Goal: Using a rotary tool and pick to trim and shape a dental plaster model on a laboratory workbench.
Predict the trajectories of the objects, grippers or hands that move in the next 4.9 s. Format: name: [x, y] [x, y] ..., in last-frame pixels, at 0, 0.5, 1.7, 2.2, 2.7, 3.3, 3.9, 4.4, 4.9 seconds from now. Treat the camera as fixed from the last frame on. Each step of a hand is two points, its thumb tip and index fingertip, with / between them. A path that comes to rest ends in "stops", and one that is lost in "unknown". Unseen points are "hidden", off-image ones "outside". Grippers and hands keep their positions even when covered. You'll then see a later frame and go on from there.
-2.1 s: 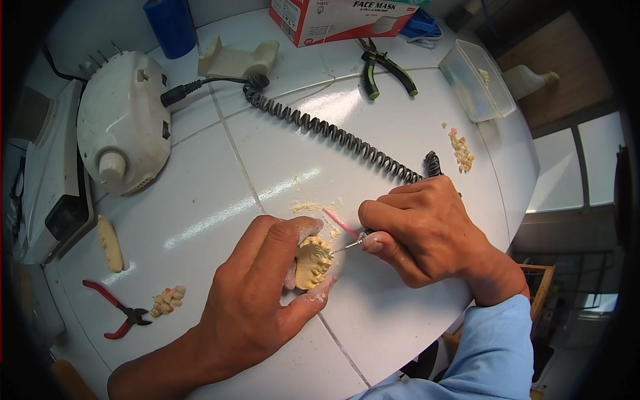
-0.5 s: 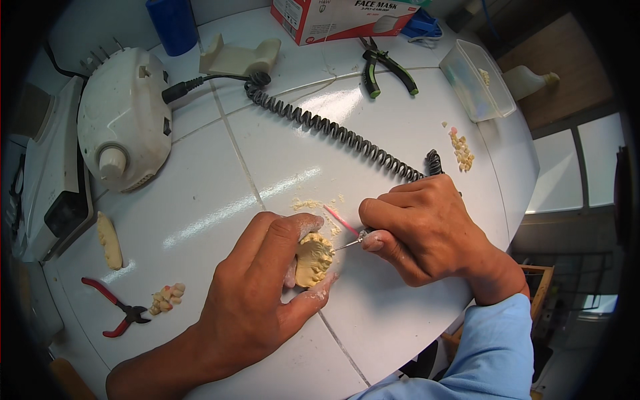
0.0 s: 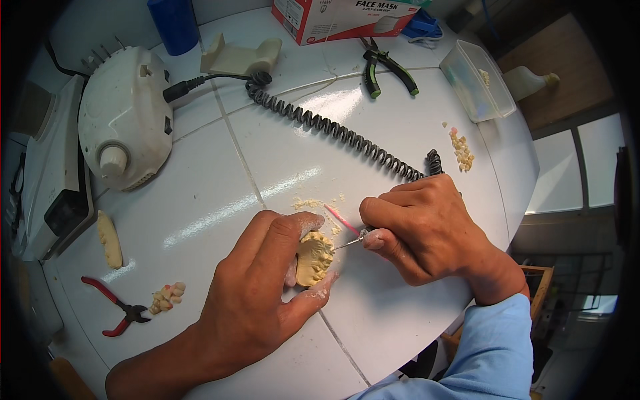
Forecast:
yellow plaster dental model: [314, 259] [314, 259] [309, 244] stops
black rotary handpiece with coiled cord: [367, 233] [367, 233] [366, 220] stops
left hand: [322, 282]/[318, 221] [323, 281]/[318, 221] [326, 269]/[313, 208] stops
right hand: [358, 238]/[386, 229] [357, 238]/[385, 229] [368, 214]/[395, 219] [366, 217]/[388, 220] [366, 219]/[388, 220] [364, 220]/[391, 221] [364, 220]/[392, 221] [365, 219]/[396, 220] [364, 221]/[390, 220]

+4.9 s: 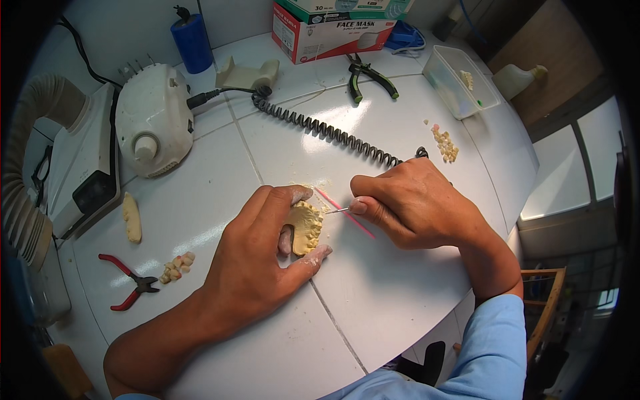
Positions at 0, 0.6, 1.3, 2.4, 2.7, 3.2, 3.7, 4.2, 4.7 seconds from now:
yellow plaster dental model: [306, 227] [300, 227] [307, 232] [311, 247] [303, 245] [284, 238] [281, 234] [297, 254] [295, 257]
black rotary handpiece with coiled cord: [352, 207] [352, 204] [350, 206] [347, 195] [347, 194] [354, 211] [356, 204] [379, 219] [374, 222]
left hand: [322, 254]/[307, 195] [319, 258]/[306, 196] [309, 252]/[318, 195] [328, 270]/[313, 213] [318, 261]/[314, 212] [302, 257]/[291, 200] [307, 260]/[289, 190] [323, 270]/[319, 213] [320, 271]/[318, 224]
right hand: [352, 205]/[378, 207] [352, 202]/[375, 206] [352, 202]/[373, 205] [349, 192]/[369, 199] [350, 192]/[371, 198] [356, 220]/[367, 206] [357, 215]/[369, 197] [363, 240]/[381, 209] [356, 246]/[383, 216]

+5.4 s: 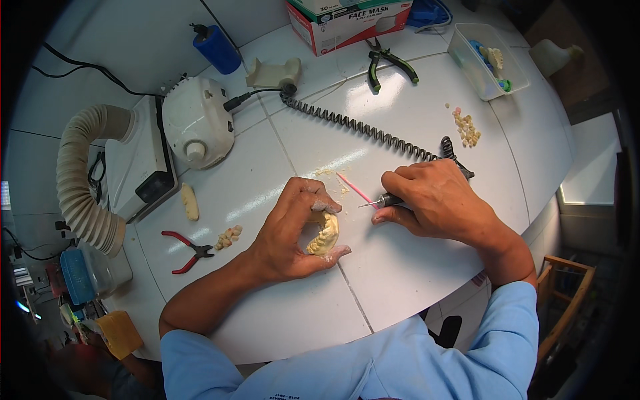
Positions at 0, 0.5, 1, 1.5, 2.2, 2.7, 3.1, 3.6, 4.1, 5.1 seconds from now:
yellow plaster dental model: [323, 233] [323, 235] [329, 220] [336, 224] stops
black rotary handpiece with coiled cord: [391, 200] [391, 200] [390, 198] [380, 206] [375, 207] stops
left hand: [341, 253]/[338, 207] [344, 253]/[335, 210] [340, 240]/[336, 190] [343, 243]/[344, 202] [342, 246]/[342, 207] stops
right hand: [373, 221]/[403, 196] [375, 222]/[403, 196] [377, 215]/[401, 196] [374, 215]/[392, 203] stops

